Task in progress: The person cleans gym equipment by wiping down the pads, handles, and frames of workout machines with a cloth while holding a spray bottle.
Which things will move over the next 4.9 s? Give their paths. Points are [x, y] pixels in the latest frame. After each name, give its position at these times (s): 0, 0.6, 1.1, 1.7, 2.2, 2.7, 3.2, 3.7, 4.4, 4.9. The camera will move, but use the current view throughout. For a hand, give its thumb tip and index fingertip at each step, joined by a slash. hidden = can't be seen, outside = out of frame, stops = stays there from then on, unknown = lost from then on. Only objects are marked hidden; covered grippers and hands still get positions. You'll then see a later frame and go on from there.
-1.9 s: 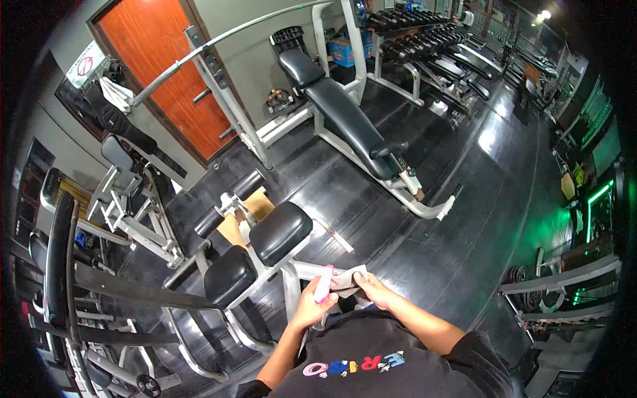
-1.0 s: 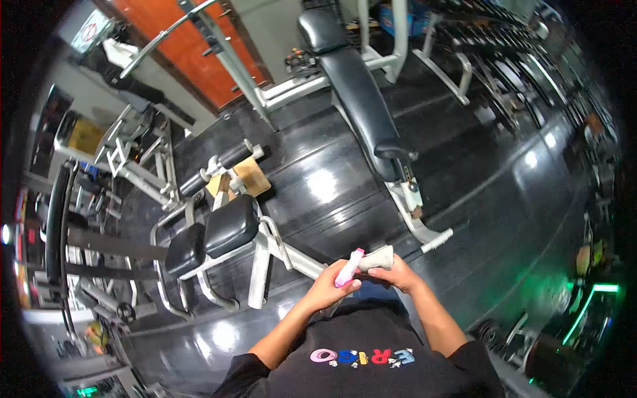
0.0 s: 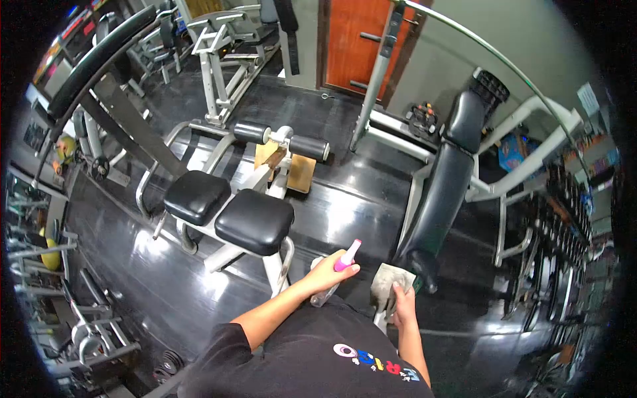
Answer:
spray bottle with pink and white nozzle: [338, 268] [280, 213] [296, 211] [302, 239] [296, 221] [314, 217] [318, 224] [321, 223] [286, 220] [247, 214]
gray cleaning cloth: [389, 285] [342, 178] [288, 125] [255, 190] [244, 198] [261, 243] [263, 252] [262, 251] [219, 204] [227, 185]
left hand: [357, 269]/[351, 262] [290, 201]/[287, 204] [290, 196]/[291, 203] [286, 231]/[291, 236] [283, 215]/[286, 222] [299, 212]/[306, 220] [303, 219]/[309, 228] [308, 217]/[313, 227] [272, 212]/[278, 221] [236, 203]/[248, 213]
right hand: [396, 284]/[396, 276] [343, 173]/[340, 171] [283, 118]/[279, 120] [246, 187]/[245, 190] [238, 199]/[238, 203] [269, 226]/[272, 242] [277, 238]/[279, 248] [269, 239]/[271, 247] [208, 196]/[212, 203] [215, 179]/[221, 185]

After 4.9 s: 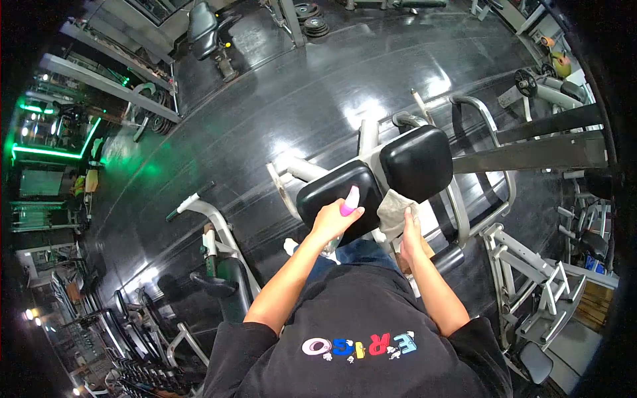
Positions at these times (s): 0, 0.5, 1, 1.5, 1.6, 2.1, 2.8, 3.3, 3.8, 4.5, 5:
spray bottle with pink and white nozzle: [344, 212] [310, 251] [294, 258] [278, 259] [270, 257] [239, 254] [232, 239] [240, 247] [286, 245] [315, 263] [301, 266]
gray cleaning cloth: [394, 213] [370, 174] [340, 163] [320, 187] [323, 178] [347, 167] [379, 165] [267, 254] [331, 236] [387, 254] [358, 272]
left hand: [361, 211]/[346, 214] [325, 245]/[317, 241] [309, 255]/[303, 251] [293, 256]/[288, 251] [284, 255]/[280, 249] [251, 253]/[249, 246] [246, 243]/[243, 233] [253, 250]/[250, 242] [302, 246]/[296, 237] [331, 263]/[318, 262] [317, 264]/[306, 264]
right hand: [409, 206]/[402, 206] [371, 186]/[372, 172] [347, 176]/[344, 166] [329, 188]/[324, 175] [327, 176]/[329, 165] [322, 178]/[324, 175] [388, 160]/[383, 164] [271, 256]/[274, 254] [342, 221]/[334, 223] [393, 246]/[390, 243] [359, 271]/[360, 264]

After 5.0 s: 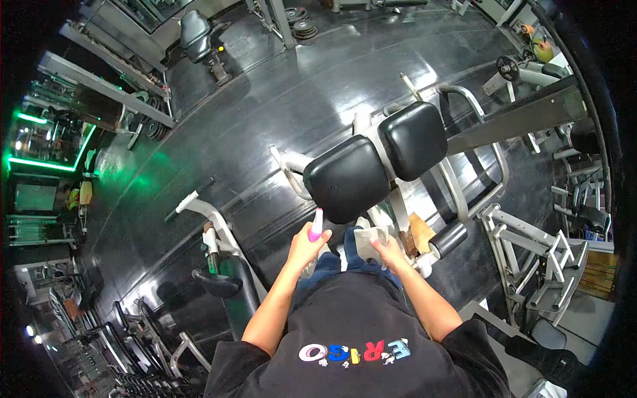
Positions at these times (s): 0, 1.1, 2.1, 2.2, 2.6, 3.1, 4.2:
spray bottle with pink and white nozzle: [314, 237] [280, 272] [277, 278] [282, 270] [297, 260] [289, 283] [305, 272]
gray cleaning cloth: [369, 243] [358, 243] [350, 241] [357, 231] [354, 193] [327, 159] [319, 246]
left hand: [329, 232]/[318, 236] [294, 270]/[286, 268] [289, 277]/[282, 273] [294, 271]/[286, 266] [307, 261]/[301, 256] [298, 280]/[292, 280] [319, 267]/[307, 265]
right hand: [371, 240]/[370, 235] [359, 235]/[359, 234] [353, 243]/[358, 241] [354, 234]/[358, 234] [366, 182]/[364, 182] [310, 179]/[301, 170] [324, 239]/[318, 237]

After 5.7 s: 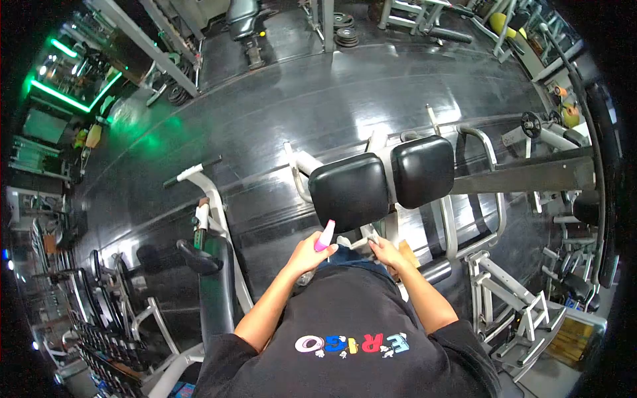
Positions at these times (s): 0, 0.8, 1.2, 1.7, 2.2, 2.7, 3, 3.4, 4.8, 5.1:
spray bottle with pink and white nozzle: [320, 245] [325, 237] [309, 255] [312, 245] [307, 255] [347, 241] [328, 248] [308, 258] [323, 249] [329, 245]
gray cleaning cloth: [371, 237] [387, 165] [345, 224] [359, 144] [352, 232] [381, 260] [396, 213] [354, 196] [397, 224] [403, 138]
left hand: [336, 246]/[325, 241] [342, 237]/[333, 237] [324, 254]/[318, 254] [328, 244]/[322, 241] [322, 255]/[314, 254] [361, 247]/[347, 241] [342, 254]/[332, 248] [324, 260]/[315, 255] [337, 254]/[328, 246] [346, 250]/[335, 242]
right hand: [369, 241]/[369, 240] [392, 170]/[389, 163] [341, 235]/[336, 229] [362, 148]/[362, 146] [355, 236]/[353, 231] [383, 260]/[385, 263] [401, 206]/[399, 203] [348, 207]/[346, 198] [401, 215]/[399, 211] [408, 135]/[405, 131]

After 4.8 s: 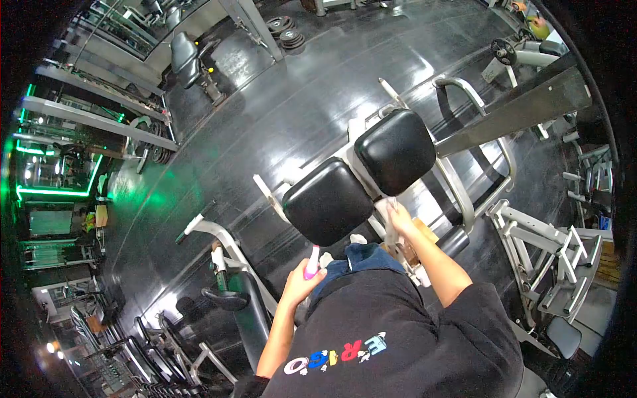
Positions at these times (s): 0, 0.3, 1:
gray cleaning cloth: [388, 216] [348, 136] [386, 208]
right hand: [388, 206]/[387, 201] [350, 131]/[349, 126] [387, 199]/[388, 192]

